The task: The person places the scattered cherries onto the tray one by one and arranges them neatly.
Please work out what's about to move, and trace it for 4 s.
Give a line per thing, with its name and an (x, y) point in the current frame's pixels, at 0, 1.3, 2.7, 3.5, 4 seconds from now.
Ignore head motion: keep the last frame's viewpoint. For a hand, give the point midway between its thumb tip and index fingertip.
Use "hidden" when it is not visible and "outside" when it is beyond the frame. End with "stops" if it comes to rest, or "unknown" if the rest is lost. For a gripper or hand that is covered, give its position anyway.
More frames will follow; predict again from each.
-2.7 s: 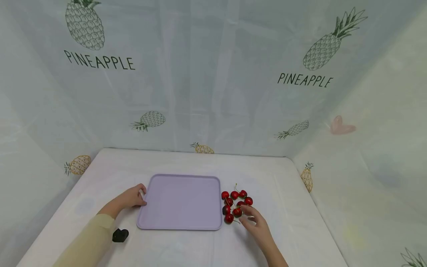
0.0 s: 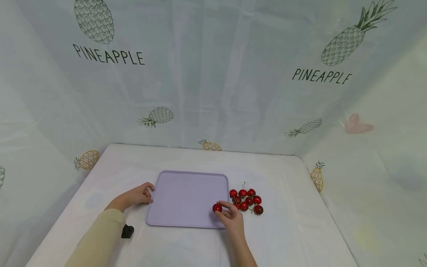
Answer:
lavender plastic tray: (189, 200) (201, 200) (221, 202) stops
red cherry: (217, 208) (204, 198) (194, 181) stops
dark red cherry: hidden (246, 210) (266, 212) stops
red cherry: (237, 200) (245, 201) (264, 203) stops
red cherry: (233, 194) (243, 194) (261, 194) stops
red cherry: (244, 206) (253, 207) (271, 208) stops
left hand: (151, 199) (162, 201) (183, 196) (185, 191) (183, 189)
right hand: (218, 210) (204, 201) (193, 185) stops

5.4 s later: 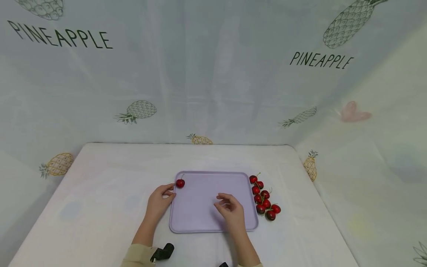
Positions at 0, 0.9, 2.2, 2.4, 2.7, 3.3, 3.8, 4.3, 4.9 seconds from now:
dark red cherry: (270, 215) (273, 216) (223, 194) (210, 193) (198, 188) (191, 182) (192, 183) stops
right hand: (218, 202) (274, 214) (221, 198) (208, 195) (196, 191) (189, 185) (190, 186) stops

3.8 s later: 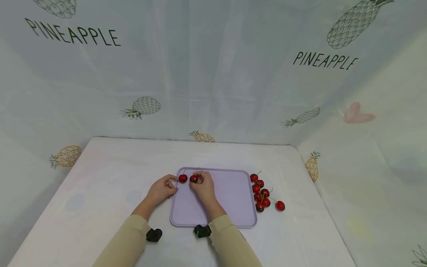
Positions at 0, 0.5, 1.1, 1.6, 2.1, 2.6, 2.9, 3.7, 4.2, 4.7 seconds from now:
dark red cherry: (260, 207) (260, 207) (260, 207) (260, 207) (260, 207) (260, 207) (260, 207) (261, 205) (254, 196) (222, 189)
right hand: (191, 182) (194, 182) (194, 182) (197, 182) (213, 194) (247, 203) (259, 207) (265, 209) (256, 200) (223, 193)

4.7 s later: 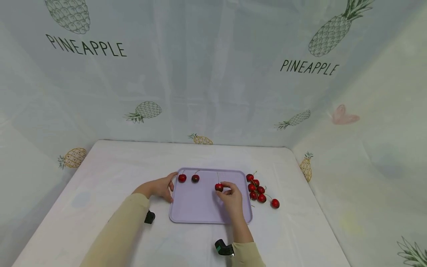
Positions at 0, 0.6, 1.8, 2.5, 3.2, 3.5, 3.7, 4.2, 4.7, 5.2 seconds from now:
dark red cherry: (219, 187) (207, 180) stops
right hand: (219, 190) (207, 183) (209, 183) (210, 182) (209, 182) (209, 181) (211, 181) (233, 188) (252, 197) (255, 198)

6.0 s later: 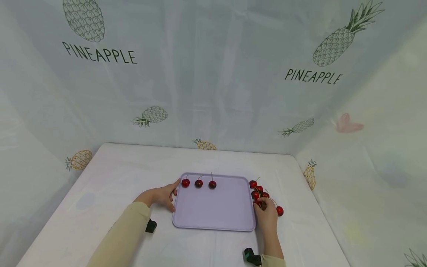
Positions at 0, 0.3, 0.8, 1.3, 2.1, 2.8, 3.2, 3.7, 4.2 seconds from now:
red cherry: (258, 202) (257, 197) (246, 191) (236, 185) (228, 184) stops
right hand: (259, 204) (258, 198) (246, 192) (236, 186) (228, 186) stops

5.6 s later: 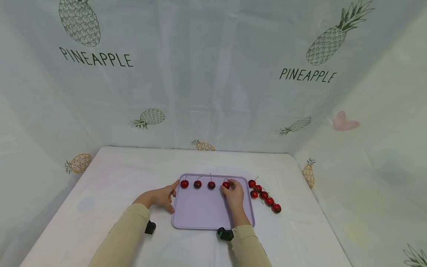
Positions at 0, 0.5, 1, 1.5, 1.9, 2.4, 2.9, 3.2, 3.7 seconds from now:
red cherry: (254, 194) (254, 194) (254, 194) (254, 194) (254, 195) (255, 195) (248, 190) (243, 190) (240, 188)
right hand: (225, 186) (233, 192) (249, 194) (253, 196) (254, 197) (255, 196) (250, 192) (244, 191) (239, 192)

